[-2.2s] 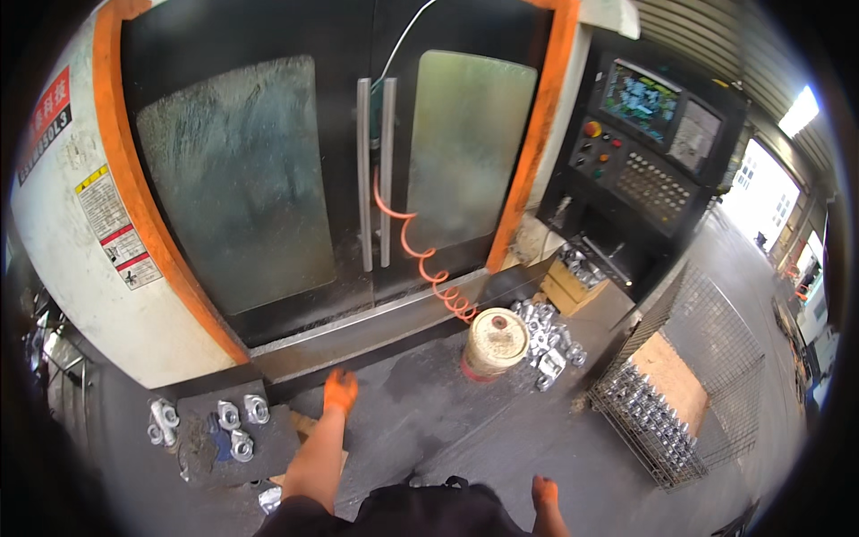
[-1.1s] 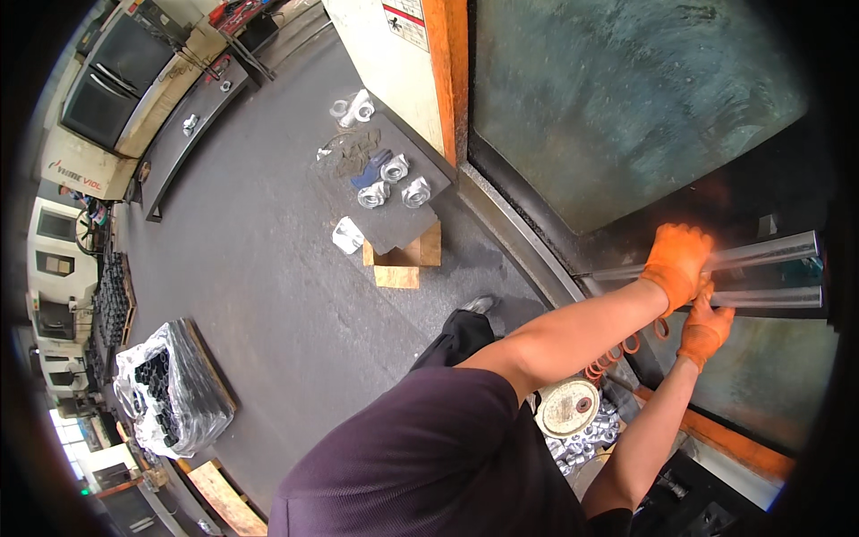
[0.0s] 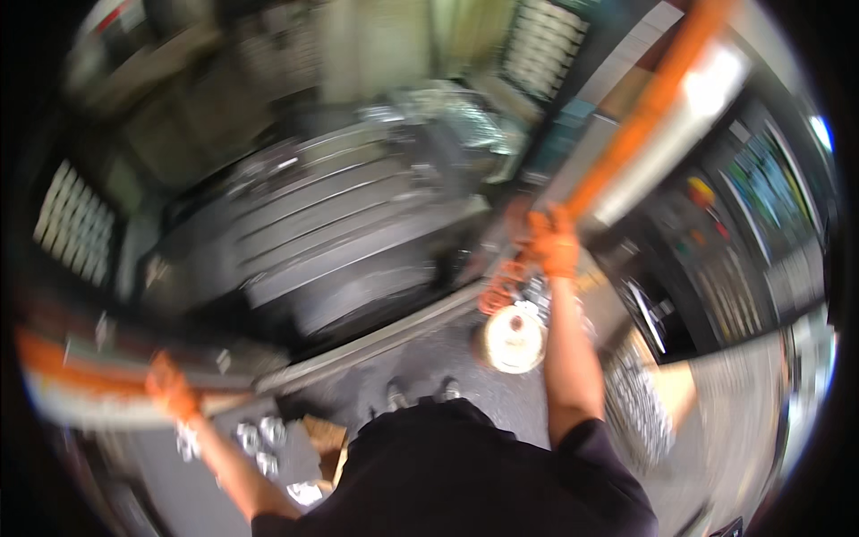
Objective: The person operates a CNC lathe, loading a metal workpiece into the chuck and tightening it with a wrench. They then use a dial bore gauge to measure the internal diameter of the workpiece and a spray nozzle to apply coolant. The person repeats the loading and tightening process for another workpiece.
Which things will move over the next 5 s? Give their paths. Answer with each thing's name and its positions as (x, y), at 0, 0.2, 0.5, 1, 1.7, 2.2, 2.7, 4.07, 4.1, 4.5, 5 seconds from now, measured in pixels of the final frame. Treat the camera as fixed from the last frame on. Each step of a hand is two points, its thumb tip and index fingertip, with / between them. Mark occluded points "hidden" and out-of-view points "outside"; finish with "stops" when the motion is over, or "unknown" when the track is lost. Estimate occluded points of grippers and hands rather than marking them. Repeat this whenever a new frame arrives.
black sliding machine door with wide window: (148, 352) (173, 287) stops
black sliding machine door with narrow window: (591, 128) (578, 158) stops
steel T-handle socket wrench: (643, 305) (643, 305) (637, 305) (639, 327) (348, 211) (368, 156) (371, 166) (361, 160) (359, 159) (343, 119) (342, 126)
left hand: (155, 378)/(157, 358) (143, 383)/(134, 375) (134, 385)/(128, 375) (311, 371)/(307, 361) (355, 214)/(356, 205) (368, 163)/(367, 150) (379, 163)/(377, 156) (367, 143)/(375, 154) (363, 143)/(372, 155) (350, 121)/(350, 119) (354, 123)/(353, 126)
right hand: (535, 219)/(541, 210) (538, 261)/(542, 251) (632, 307)/(643, 304) (636, 322)/(642, 314) (377, 206)/(369, 194) (399, 113)/(402, 105) (394, 115)/(395, 104) (396, 122)/(396, 105) stops

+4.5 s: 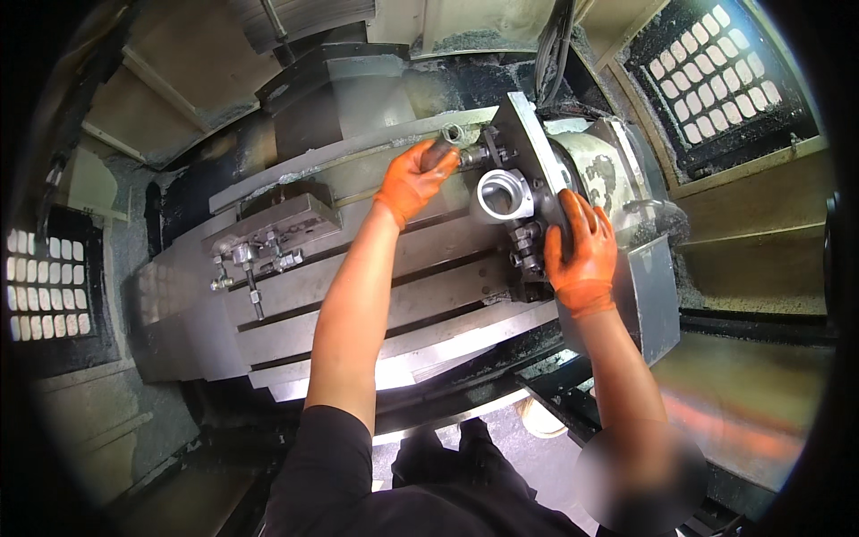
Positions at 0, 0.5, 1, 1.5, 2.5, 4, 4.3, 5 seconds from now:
steel T-handle socket wrench: (436, 156) (429, 157) (438, 182) (390, 213) (378, 261) stops
left hand: (450, 162)/(448, 150) (453, 155)/(447, 153) (430, 144)/(442, 160) (398, 229)/(395, 212) (495, 154)/(495, 138) (504, 228)/(502, 185) stops

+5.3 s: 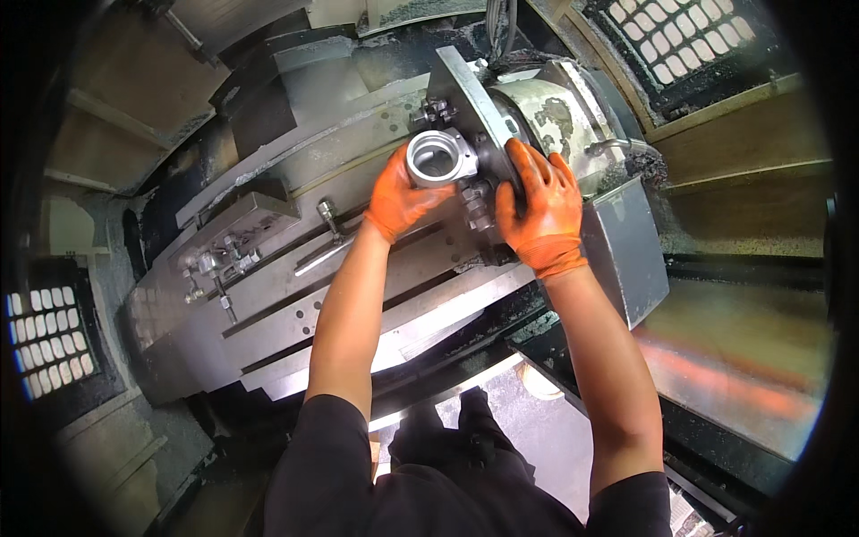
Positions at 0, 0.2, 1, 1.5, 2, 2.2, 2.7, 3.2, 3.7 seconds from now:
machined aluminium housing with round bore: (439, 158) (440, 161) (437, 163) (442, 156) (442, 157) (441, 160) (392, 169) (322, 360) outside
left hand: (452, 195)/(439, 147) (454, 195)/(438, 149) (445, 192)/(431, 143) (425, 154)/(426, 149) (423, 154)/(424, 152) (422, 154)/(426, 152) (380, 164)/(382, 161) (296, 374)/(287, 313) outside
right hand: (509, 190)/(515, 145) (509, 188)/(517, 144) (510, 191)/(516, 147) (510, 186)/(515, 143) (508, 186)/(516, 143) (507, 187)/(515, 143) (506, 186)/(513, 143) (429, 322)/(434, 249) outside

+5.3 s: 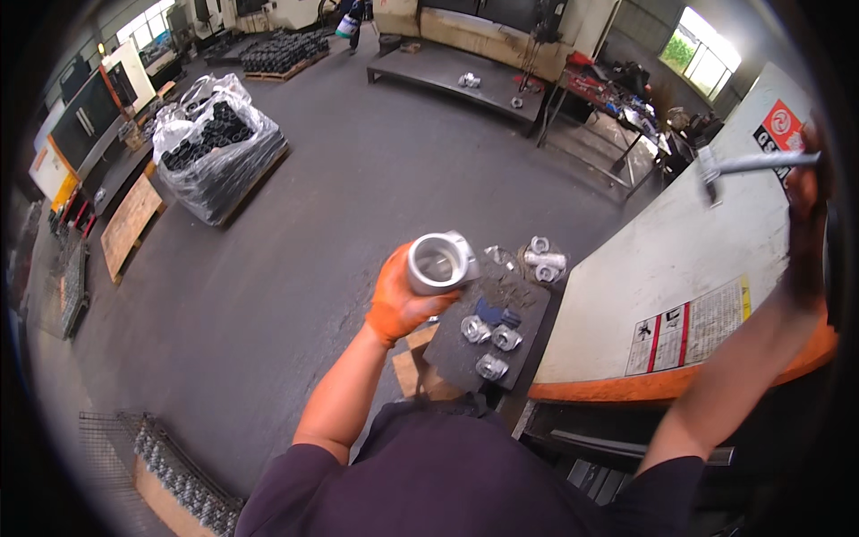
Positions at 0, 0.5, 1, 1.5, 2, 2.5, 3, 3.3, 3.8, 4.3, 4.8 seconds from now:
machined aluminium housing with round bore: (440, 263) (451, 292) (447, 297) (459, 308) (458, 318) (463, 316) (461, 316) (457, 317) (452, 312) stops
dial bore gauge with grey handle: (792, 160) (587, 344) (561, 377) (580, 337) (600, 328) (616, 337) (614, 339) (610, 347) (604, 342) (598, 344) (608, 344)
left hand: (459, 296)/(445, 249) (457, 328)/(441, 255) (452, 333)/(434, 260) (450, 339)/(450, 271) (461, 347)/(454, 288) (455, 342)/(453, 281) (455, 341)/(454, 280) (455, 343)/(450, 282) (449, 337)/(447, 279) (445, 328)/(444, 279) (453, 327)/(447, 276)
right hand: (805, 191)/(798, 138) (615, 350)/(591, 308) (544, 383)/(541, 344) (531, 332)/(519, 315) (543, 326)/(535, 315) (550, 328)/(544, 315) (552, 331)/(540, 321) (545, 339)/(540, 326) (541, 337)/(531, 325) (536, 337)/(527, 327) (543, 336)/(534, 320)

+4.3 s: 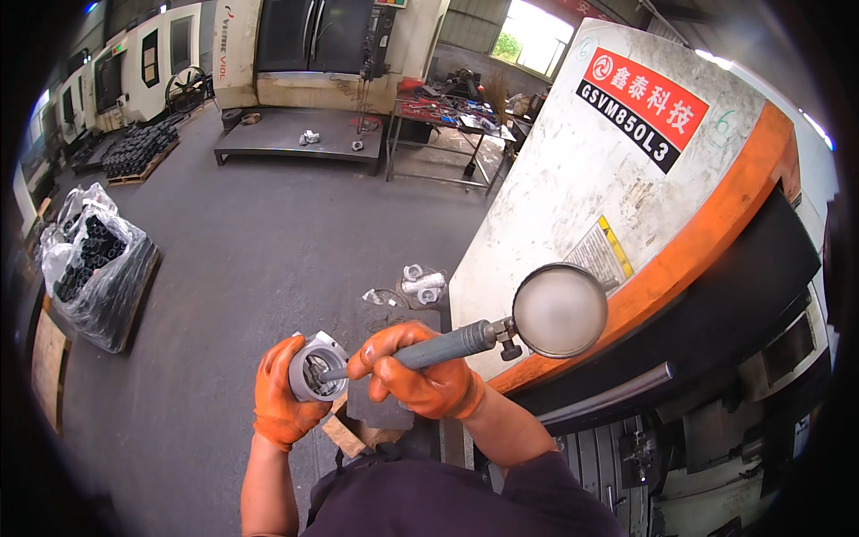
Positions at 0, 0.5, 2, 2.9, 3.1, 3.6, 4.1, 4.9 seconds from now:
machined aluminium housing with round bore: (319, 369) (321, 366) (305, 345) (297, 352) stops
dial bore gauge with grey handle: (447, 346) (457, 342) (455, 406) (472, 387) (474, 391) (476, 389) stops
left hand: (326, 385)/(302, 343) (332, 382)/(303, 339) (332, 350)/(271, 334) (315, 352)/(266, 337) (315, 352)/(265, 340) (309, 354)/(262, 342) (309, 351)/(262, 339) (308, 347)/(263, 336)
right hand: (385, 364)/(372, 358) (392, 360)/(377, 350) (427, 416)/(415, 382) (407, 385)/(404, 366) (407, 391)/(403, 373) (408, 392)/(404, 373) (408, 389)/(405, 370) (410, 385)/(409, 364)

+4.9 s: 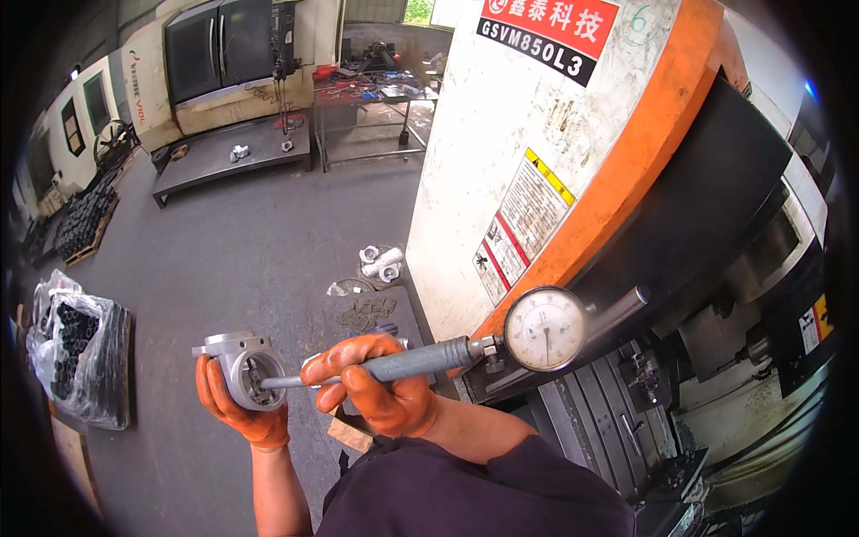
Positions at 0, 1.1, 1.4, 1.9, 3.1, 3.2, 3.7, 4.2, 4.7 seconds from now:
machined aluminium housing with round bore: (243, 371) (238, 381) (227, 395) (235, 395) (387, 361) (427, 388) outside outside hidden
dial bore gauge with grey handle: (417, 361) outside outside outside hidden hidden hidden hidden hidden
left hand: (261, 364)/(210, 367) (256, 373)/(201, 372) (250, 392)/(188, 384) (252, 384)/(199, 386) (399, 399)/(392, 329) (432, 419)/(441, 357) (544, 510)/(572, 534) outside outside
right hand: (348, 379)/(339, 358) outside outside outside (463, 403)/(462, 387) (487, 434)/(490, 423) outside outside unknown

